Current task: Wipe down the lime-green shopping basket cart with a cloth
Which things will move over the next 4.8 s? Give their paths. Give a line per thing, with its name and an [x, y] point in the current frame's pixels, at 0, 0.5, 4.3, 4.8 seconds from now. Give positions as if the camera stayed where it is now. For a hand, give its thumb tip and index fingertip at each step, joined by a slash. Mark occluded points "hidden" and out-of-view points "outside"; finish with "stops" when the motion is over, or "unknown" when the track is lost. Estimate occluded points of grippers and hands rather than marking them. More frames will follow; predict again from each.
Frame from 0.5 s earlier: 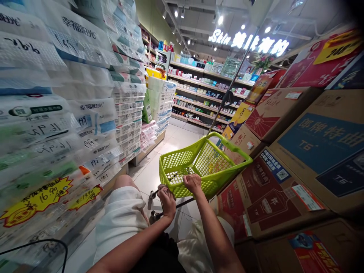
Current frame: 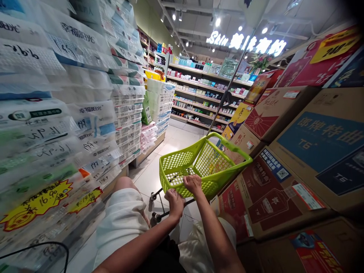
pale pink cloth: [163, 185] [163, 178] [174, 183] [173, 181]
right hand: [185, 177]/[186, 183] [184, 178]/[186, 185] [195, 194]/[200, 206] [194, 195]/[198, 205]

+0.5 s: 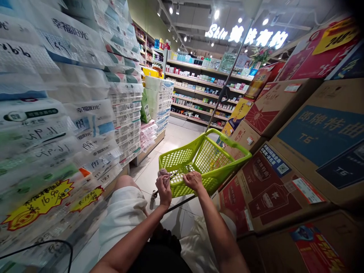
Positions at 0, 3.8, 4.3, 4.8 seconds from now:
pale pink cloth: [163, 176] [174, 181] stops
left hand: [166, 181]/[165, 178] [178, 182]/[175, 181] [176, 181]/[175, 180] unknown
right hand: [184, 176]/[187, 182] [196, 192]/[200, 203] [194, 193]/[198, 202] [194, 192]/[197, 202]

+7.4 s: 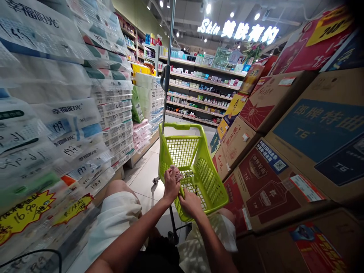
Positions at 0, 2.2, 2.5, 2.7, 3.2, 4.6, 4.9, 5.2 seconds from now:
pale pink cloth: [174, 173] [166, 168] [165, 157] [174, 160] [168, 141] [174, 162] [171, 148] [172, 147]
left hand: [176, 178]/[178, 172] [167, 166]/[166, 164] [167, 155]/[166, 153] [173, 165]/[173, 160] [169, 146]/[170, 142] [171, 169]/[175, 163] [171, 152]/[173, 150] [170, 151]/[172, 148]

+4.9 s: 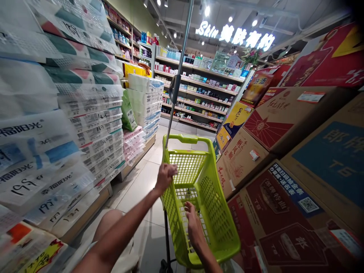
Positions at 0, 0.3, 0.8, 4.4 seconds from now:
lime-green shopping basket cart: [195, 199] [194, 195] [195, 197] [196, 189]
pale pink cloth: [171, 170] [172, 169] [173, 172] [167, 182]
left hand: [171, 176]/[173, 174] [170, 173]/[172, 170] [172, 179]/[174, 176] [167, 180]/[166, 183]
right hand: [187, 213]/[184, 203] [183, 205]/[177, 197] [194, 204]/[187, 199] [184, 212]/[181, 197]

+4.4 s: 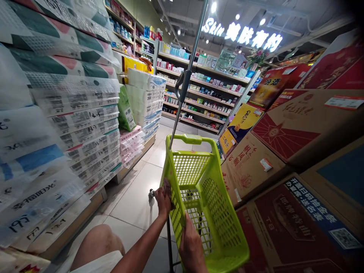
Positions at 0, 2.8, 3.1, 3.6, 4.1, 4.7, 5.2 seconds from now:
pale pink cloth: [167, 190] [160, 169] [163, 163] [174, 203] [176, 192] [179, 181] [178, 173]
left hand: [167, 188]/[165, 190] [160, 168]/[160, 168] [166, 169]/[166, 169] [175, 210]/[176, 209] unknown
right hand: [186, 229]/[183, 211] [180, 233]/[184, 213] [180, 239]/[183, 211] [196, 250]/[191, 220] [197, 255]/[193, 221] [195, 249]/[191, 217] [199, 249]/[195, 217]

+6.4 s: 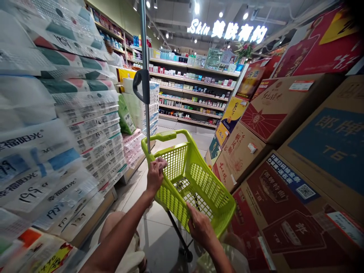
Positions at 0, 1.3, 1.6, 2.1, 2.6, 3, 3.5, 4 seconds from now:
lime-green shopping basket cart: [188, 186] [192, 178] [191, 177] [191, 177] [194, 178] [196, 177] [198, 175] [200, 179]
pale pink cloth: [161, 163] [157, 161] [149, 164] [152, 184] [156, 186] [159, 187] [165, 184] [164, 164]
left hand: [161, 172]/[164, 168] [152, 164]/[157, 157] [151, 173]/[151, 166] [152, 190]/[152, 188] unknown
right hand: [193, 219]/[186, 201] [184, 189]/[187, 185] [185, 191]/[187, 187] [186, 190]/[188, 188] [190, 190]/[193, 189] [193, 191]/[195, 189] [197, 192]/[198, 191] [198, 192]/[196, 184]

